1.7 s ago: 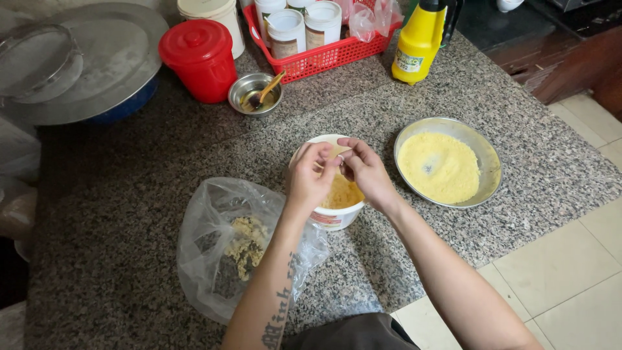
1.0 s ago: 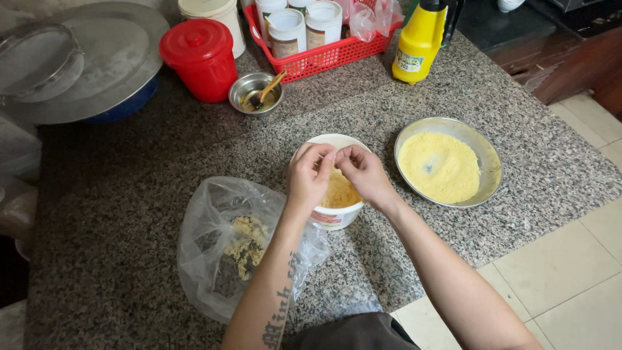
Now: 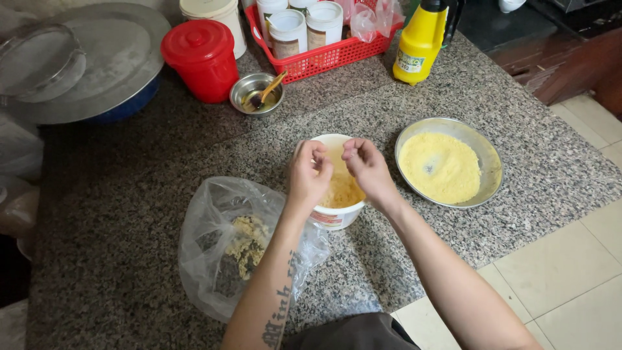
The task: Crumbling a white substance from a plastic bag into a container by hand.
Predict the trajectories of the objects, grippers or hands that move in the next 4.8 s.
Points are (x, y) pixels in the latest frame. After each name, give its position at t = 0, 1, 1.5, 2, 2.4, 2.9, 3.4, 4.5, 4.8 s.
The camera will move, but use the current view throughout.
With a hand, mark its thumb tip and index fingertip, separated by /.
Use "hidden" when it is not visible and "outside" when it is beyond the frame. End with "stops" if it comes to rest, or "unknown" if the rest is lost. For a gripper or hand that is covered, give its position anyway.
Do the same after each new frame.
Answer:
left hand: (327, 157)/(324, 151) (331, 156)/(332, 158) (330, 153)/(330, 157) (320, 149)/(321, 155) (324, 153)/(324, 156) (332, 158)/(330, 159) (319, 151)/(319, 157) (332, 157)/(337, 152) (331, 156)/(331, 156)
right hand: (351, 151)/(346, 148) (339, 162)/(335, 153) (340, 155)/(337, 159) (339, 153)/(335, 160) (340, 157)/(336, 159) (340, 159)/(334, 161) (341, 152)/(337, 163) (336, 155)/(334, 160) (336, 158)/(335, 162)

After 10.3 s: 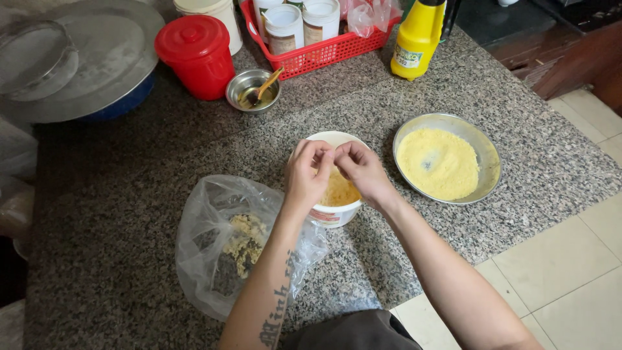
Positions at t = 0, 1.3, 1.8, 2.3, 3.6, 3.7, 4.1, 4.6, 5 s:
left hand: (332, 153)/(330, 153) (331, 157)/(328, 157) (327, 153)/(325, 155) (319, 147)/(322, 154) (318, 149)/(320, 150) (319, 149)/(322, 149) (329, 154)/(331, 153) (316, 148)/(319, 150) (331, 155)/(327, 148)
right hand: (338, 158)/(335, 159) (336, 159)/(335, 157) (341, 155)/(336, 155) (343, 156)/(339, 153) (345, 149)/(339, 155) (346, 146)/(341, 153) (336, 159)/(333, 160) (348, 147)/(343, 153) (348, 151)/(336, 153)

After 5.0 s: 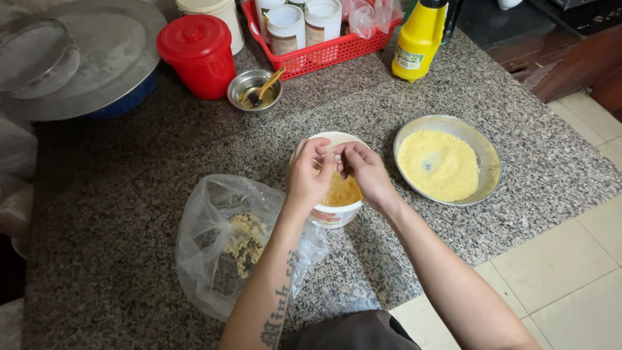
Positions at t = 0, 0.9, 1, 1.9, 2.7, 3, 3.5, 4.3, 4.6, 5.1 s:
left hand: (332, 154)/(328, 147) (347, 168)/(343, 154) (348, 168)/(344, 160) (315, 146)/(317, 147) (316, 147)/(318, 149) (319, 148)/(319, 153) (330, 157)/(330, 155) (320, 149)/(320, 153) (327, 156)/(325, 158) (325, 156)/(324, 157)
right hand: (348, 150)/(336, 152) (355, 150)/(348, 134) (356, 144)/(344, 131) (344, 151)/(343, 145) (341, 153)/(339, 151) (348, 141)/(337, 140) (346, 144)/(335, 140) (337, 151)/(333, 153) (336, 154)/(334, 156) (335, 156)/(333, 158)

